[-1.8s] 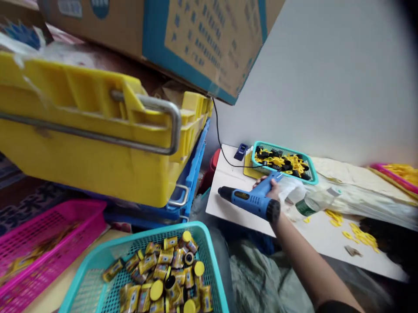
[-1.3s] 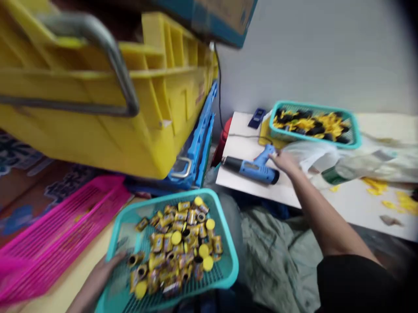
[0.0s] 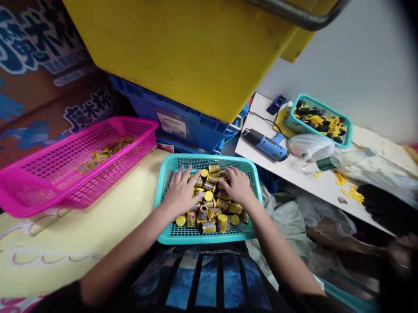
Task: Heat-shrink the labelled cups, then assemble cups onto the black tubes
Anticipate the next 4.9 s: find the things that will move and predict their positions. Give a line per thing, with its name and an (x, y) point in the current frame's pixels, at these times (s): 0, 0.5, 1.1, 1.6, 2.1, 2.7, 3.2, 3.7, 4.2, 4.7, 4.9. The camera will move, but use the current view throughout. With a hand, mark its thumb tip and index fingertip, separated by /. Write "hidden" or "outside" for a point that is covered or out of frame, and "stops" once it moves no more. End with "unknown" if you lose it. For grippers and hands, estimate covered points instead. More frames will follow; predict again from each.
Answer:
pile of yellow labelled cups: (210, 202) (205, 202) (204, 199) (206, 201) (204, 199) (205, 196) (202, 195) (203, 194) (199, 199) stops
left hand: (200, 193)/(198, 176) (192, 219)/(193, 206) (185, 206)/(186, 199) (203, 225)/(204, 213) (190, 196)/(195, 195) (192, 191)/(193, 182) (176, 184)/(179, 175) (193, 214)/(202, 201) (199, 223)/(194, 224) (170, 190)/(174, 181) (171, 199)/(173, 191)
right hand: (221, 180)/(224, 172) (202, 209)/(200, 195) (235, 191)/(229, 192) (213, 189)/(215, 185) (230, 211)/(226, 193) (227, 194)/(226, 186) (207, 216)/(204, 210) (225, 193)/(226, 184) (219, 185)/(216, 185) (207, 184)/(204, 179) (218, 189)/(215, 189)

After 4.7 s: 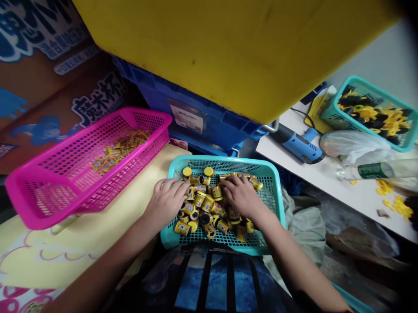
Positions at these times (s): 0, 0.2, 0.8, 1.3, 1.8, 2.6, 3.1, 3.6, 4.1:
pile of yellow labelled cups: (213, 204) (214, 202) (218, 206) (216, 211) (216, 207) (215, 206) (217, 207) (220, 209) (223, 209)
left hand: (184, 194)/(189, 184) (186, 207)/(188, 195) (186, 220)/(195, 207) (186, 225)/(189, 218) (177, 237)/(181, 221) (181, 234)/(181, 223) (189, 219)/(195, 210) (210, 207)/(220, 198) (219, 203)/(216, 203)
right hand: (224, 187)/(220, 181) (236, 194)/(232, 193) (197, 194)/(195, 180) (211, 188)/(209, 172) (243, 202)/(240, 186) (237, 188)/(237, 180) (243, 206)/(239, 201) (239, 194)/(239, 184) (246, 190)/(244, 199)

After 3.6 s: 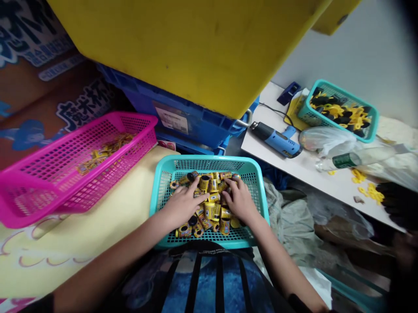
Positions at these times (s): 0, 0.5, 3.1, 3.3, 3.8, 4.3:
teal basket of labelled cups: (209, 202) (209, 202) hidden (355, 309) outside (318, 268)
pile of yellow labelled cups: (209, 204) (211, 204) hidden (336, 288) outside (308, 259)
grey-green woven sack: (292, 222) (292, 222) (323, 232) (324, 229) (292, 226) (302, 221)
left hand: (199, 203)/(209, 194) (207, 199)/(205, 199) (298, 195)/(289, 197) (336, 210)/(335, 209) (258, 215)/(255, 191) unknown
right hand: (227, 189)/(227, 180) (232, 184)/(232, 193) unknown

